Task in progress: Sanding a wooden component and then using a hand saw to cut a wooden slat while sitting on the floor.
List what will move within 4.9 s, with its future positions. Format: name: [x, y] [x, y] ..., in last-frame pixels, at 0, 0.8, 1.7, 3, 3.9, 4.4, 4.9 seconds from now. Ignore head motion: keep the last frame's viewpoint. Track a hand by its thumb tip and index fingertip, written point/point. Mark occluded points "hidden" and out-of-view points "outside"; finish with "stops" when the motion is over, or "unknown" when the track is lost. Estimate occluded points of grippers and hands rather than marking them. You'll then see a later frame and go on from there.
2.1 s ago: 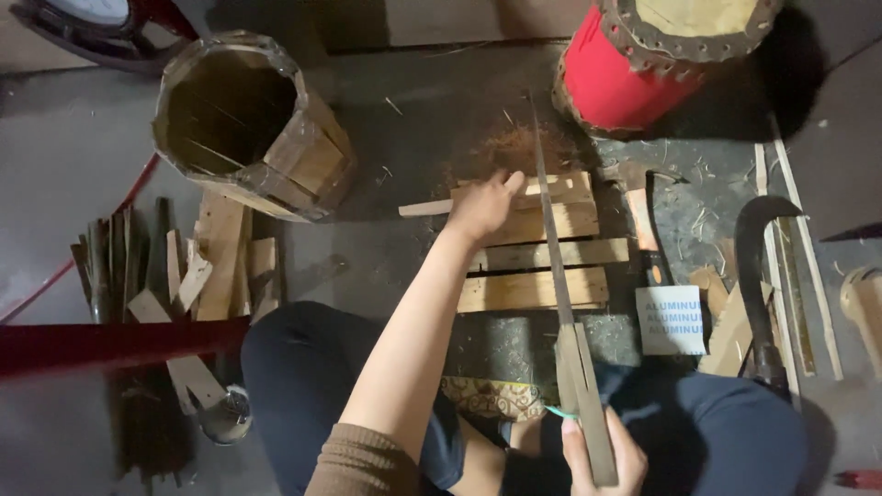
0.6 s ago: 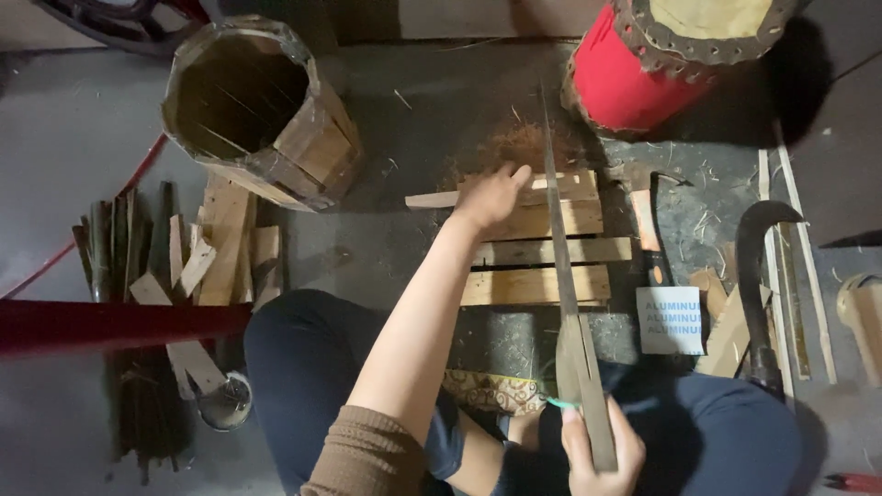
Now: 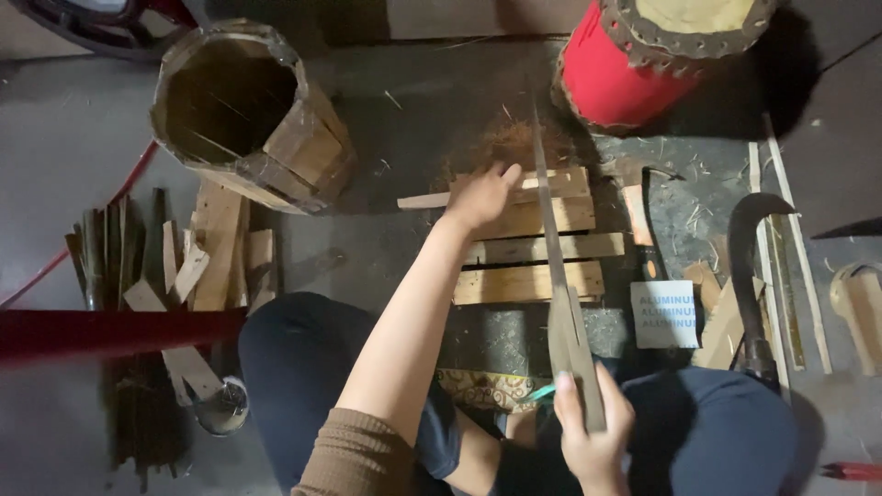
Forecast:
right hand: [565, 378]/[562, 395] [563, 394]/[561, 406] [560, 374]/[560, 389] [558, 394]/[555, 414] [563, 390]/[563, 417] [565, 391]/[565, 418] [566, 369]/[567, 392]

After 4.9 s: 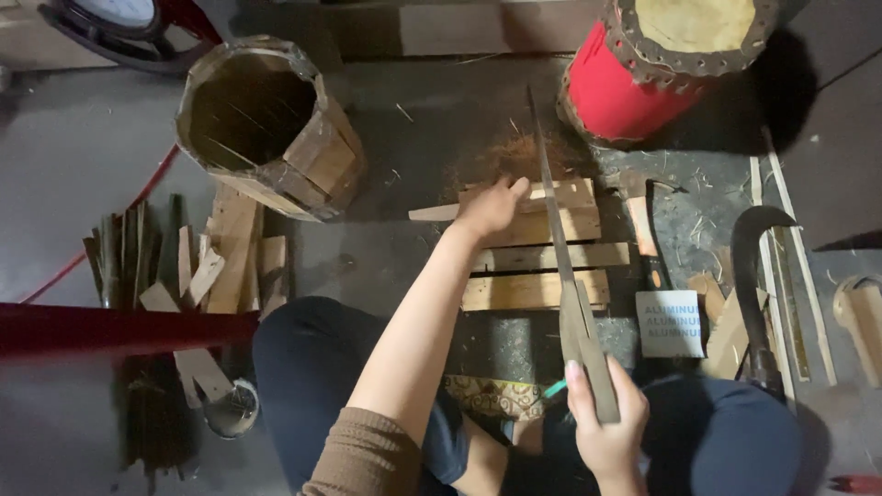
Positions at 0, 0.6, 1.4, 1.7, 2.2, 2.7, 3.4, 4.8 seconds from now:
hand saw with wooden handle: [564, 258] [557, 256] [560, 256] [558, 262] [560, 276] [559, 271] stops
right hand: [574, 371]/[575, 394] [563, 370]/[568, 385] [560, 376]/[568, 390] [566, 381]/[567, 414] [568, 388]/[564, 411] [561, 388]/[561, 409] [562, 387]/[564, 420] [566, 381]/[565, 418]

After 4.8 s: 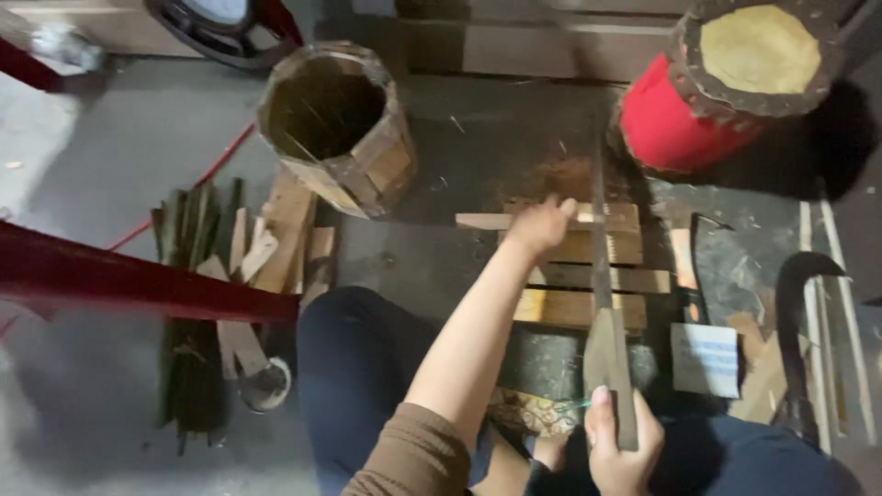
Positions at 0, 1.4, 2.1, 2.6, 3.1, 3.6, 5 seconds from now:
right hand: [604, 394]/[599, 431] [600, 404]/[593, 412] [594, 389]/[590, 405] [603, 401]/[598, 421] [610, 411]/[603, 434] [601, 392]/[595, 408] [598, 385]/[597, 396]

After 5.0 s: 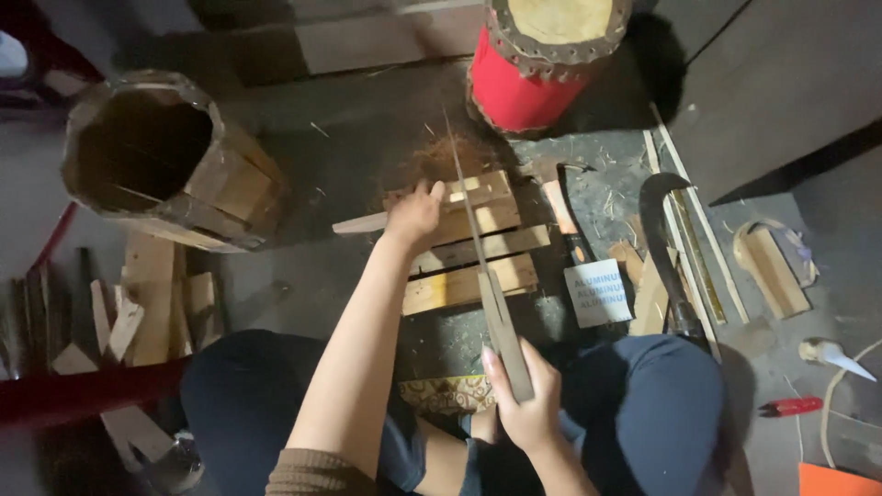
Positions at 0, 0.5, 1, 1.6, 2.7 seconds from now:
hand saw with wooden handle: [482, 255] [625, 322] [757, 383] [745, 314] [727, 282]
thin tapered wooden slat: [413, 209] [418, 209] [417, 212] [369, 214] [328, 246]
left hand: [431, 204]/[435, 199] [442, 201]/[442, 199] [437, 207]/[440, 203] [377, 207]/[377, 202] [341, 238]/[326, 209]

